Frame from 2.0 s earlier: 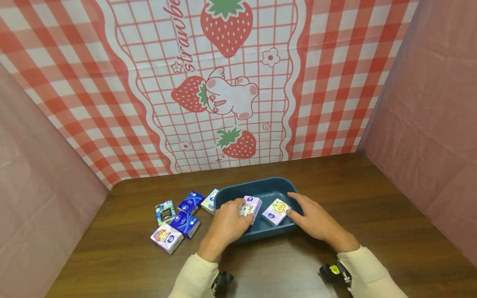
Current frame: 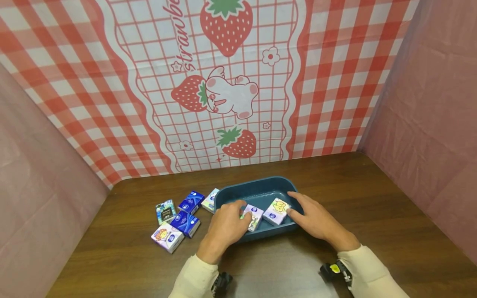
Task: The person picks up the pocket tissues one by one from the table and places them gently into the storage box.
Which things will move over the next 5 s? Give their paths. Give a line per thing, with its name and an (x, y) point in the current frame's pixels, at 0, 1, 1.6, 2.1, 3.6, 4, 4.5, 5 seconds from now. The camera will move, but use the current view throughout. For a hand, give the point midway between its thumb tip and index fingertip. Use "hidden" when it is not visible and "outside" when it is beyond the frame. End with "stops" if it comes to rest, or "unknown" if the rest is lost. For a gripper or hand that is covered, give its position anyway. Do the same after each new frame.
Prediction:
left hand: (252, 206) (252, 204) (252, 204) (253, 206) (235, 208) (223, 205) (217, 208) (212, 210)

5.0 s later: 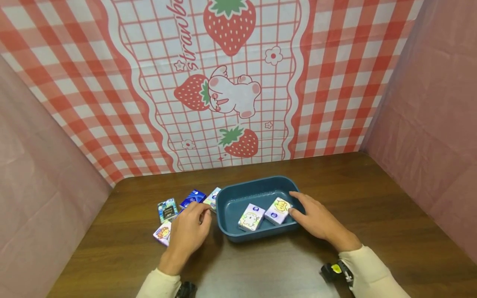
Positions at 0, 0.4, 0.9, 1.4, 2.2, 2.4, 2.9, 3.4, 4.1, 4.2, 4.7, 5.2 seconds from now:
left hand: (214, 209) (211, 210) (205, 209) (201, 210) (199, 213) stops

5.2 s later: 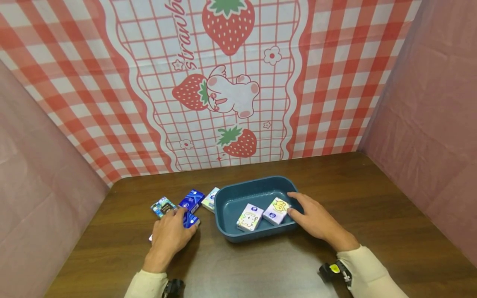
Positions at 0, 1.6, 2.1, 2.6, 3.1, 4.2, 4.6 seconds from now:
left hand: (196, 215) (196, 211) (196, 209) (197, 208) (198, 207) (200, 204) (202, 204)

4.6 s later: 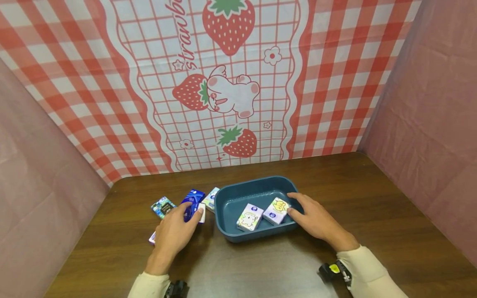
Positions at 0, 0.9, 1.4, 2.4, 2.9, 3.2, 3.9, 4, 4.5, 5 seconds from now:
dark blue tissue pack: (192, 212) (200, 209) (203, 207) (208, 205) (212, 203) (215, 202) (218, 202) (219, 202) (223, 205) (225, 206)
left hand: (202, 204) (209, 201) (211, 200) (217, 196) (220, 195) (223, 195) (227, 195) (227, 195) (233, 200) (236, 203)

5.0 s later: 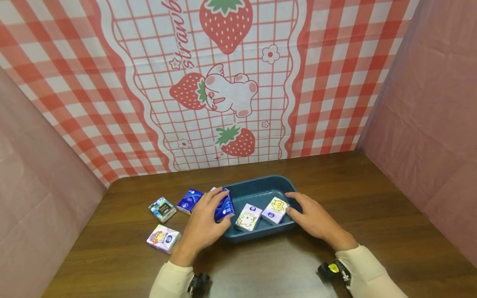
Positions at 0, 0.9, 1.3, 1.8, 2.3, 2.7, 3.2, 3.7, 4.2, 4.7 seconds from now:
left hand: (235, 203) (236, 209) (233, 209) (231, 206) (229, 206) (225, 206) (220, 207) (215, 206) (205, 205) (199, 207)

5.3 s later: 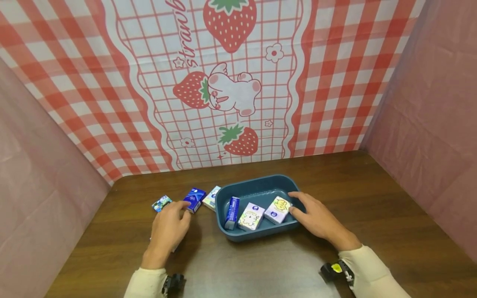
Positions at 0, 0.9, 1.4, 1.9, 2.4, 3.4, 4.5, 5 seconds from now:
teal floral tissue pack with black label: (162, 204) (162, 204) (162, 204) (166, 205) (167, 204) (172, 207) stops
left hand: (194, 206) (186, 207) (183, 206) (181, 207) (182, 207) (181, 205) (185, 209) (181, 208)

